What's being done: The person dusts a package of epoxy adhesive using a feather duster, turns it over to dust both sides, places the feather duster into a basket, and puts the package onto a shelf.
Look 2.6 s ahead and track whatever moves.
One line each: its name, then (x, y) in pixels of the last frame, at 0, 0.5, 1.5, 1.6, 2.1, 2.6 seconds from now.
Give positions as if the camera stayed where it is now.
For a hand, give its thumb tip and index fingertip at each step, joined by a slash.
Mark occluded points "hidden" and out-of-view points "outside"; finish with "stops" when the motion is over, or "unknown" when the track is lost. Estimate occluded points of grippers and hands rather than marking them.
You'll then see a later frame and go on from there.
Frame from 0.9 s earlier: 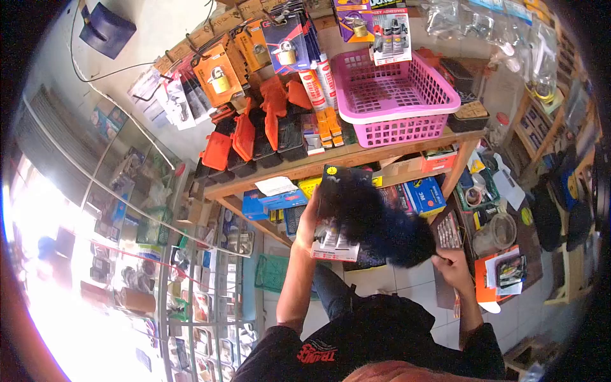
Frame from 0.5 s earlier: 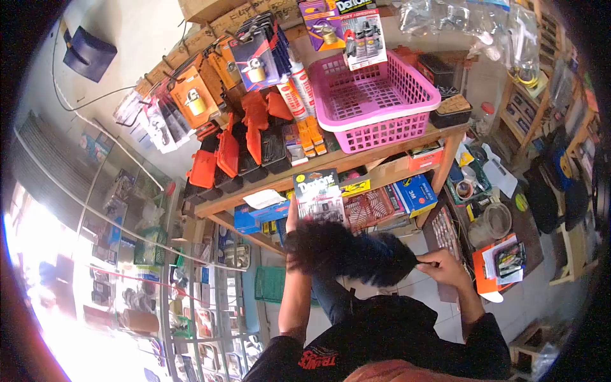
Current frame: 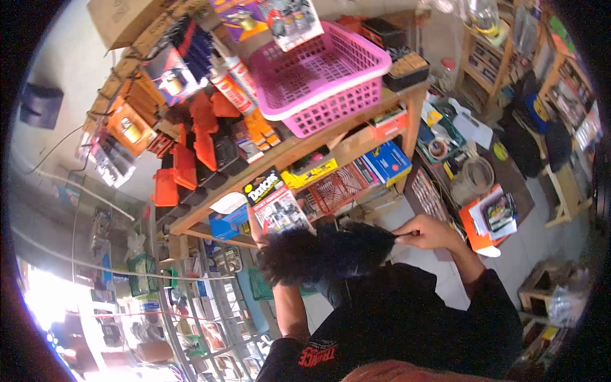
black feather duster with pink handle: (346, 250) (351, 257) (349, 124) (335, 101) (316, 78) (316, 78)
Dextone epoxy adhesive package: (278, 206) (289, 213) (302, 256) (303, 258) (296, 258) (313, 157)
left hand: (252, 210)/(275, 192) (263, 213)/(286, 195) (276, 250)/(298, 233) (277, 251)/(298, 235) (285, 262)/(292, 251) (315, 163)/(299, 136)
right hand: (400, 242)/(394, 234) (398, 250)/(394, 244) (384, 148)/(363, 121) (371, 119)/(352, 95) (338, 95)/(349, 55) (334, 184)/(330, 127)

